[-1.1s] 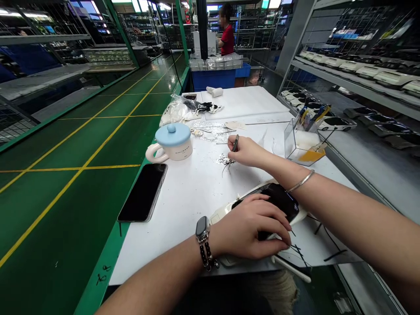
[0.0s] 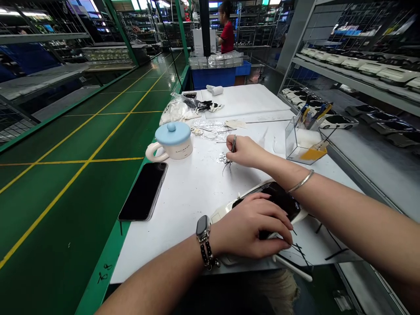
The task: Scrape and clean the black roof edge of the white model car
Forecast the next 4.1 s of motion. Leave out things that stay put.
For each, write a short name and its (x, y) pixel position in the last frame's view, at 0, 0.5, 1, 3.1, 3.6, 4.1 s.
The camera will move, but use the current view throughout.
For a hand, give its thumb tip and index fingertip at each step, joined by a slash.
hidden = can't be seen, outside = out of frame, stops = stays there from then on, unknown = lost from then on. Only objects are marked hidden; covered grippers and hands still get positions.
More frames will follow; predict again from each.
black metal tweezers: (234, 144) (228, 144) (232, 143) (354, 281) stops
left hand: (293, 246)/(290, 248) (292, 245)/(289, 250) (293, 246)/(289, 250) (301, 238)/(302, 240) stops
right hand: (231, 156)/(232, 152) (228, 156)/(228, 151) (230, 154)/(230, 150) (385, 314)/(379, 314) (361, 291)/outside (351, 295)/outside

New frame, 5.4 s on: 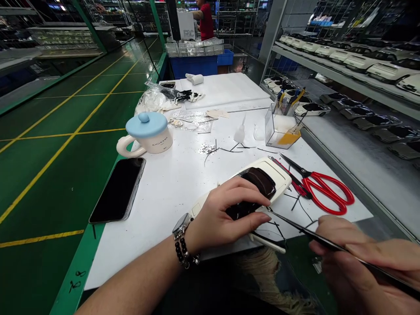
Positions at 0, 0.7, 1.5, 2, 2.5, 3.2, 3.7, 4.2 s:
black metal tweezers: (328, 244) (326, 249) hidden hidden hidden (350, 242) (396, 255) (331, 186)
red-handled scissors: (317, 185) (317, 185) (317, 185) (320, 183) (325, 205) (339, 257) (365, 258) (315, 177)
left hand: (272, 220)/(273, 207) (268, 216)/(273, 212) (264, 219)/(270, 220) (264, 227)/(273, 231) (259, 224)/(270, 228) (259, 224)/(273, 229) (260, 232)/(269, 235) (264, 247)/(247, 245)

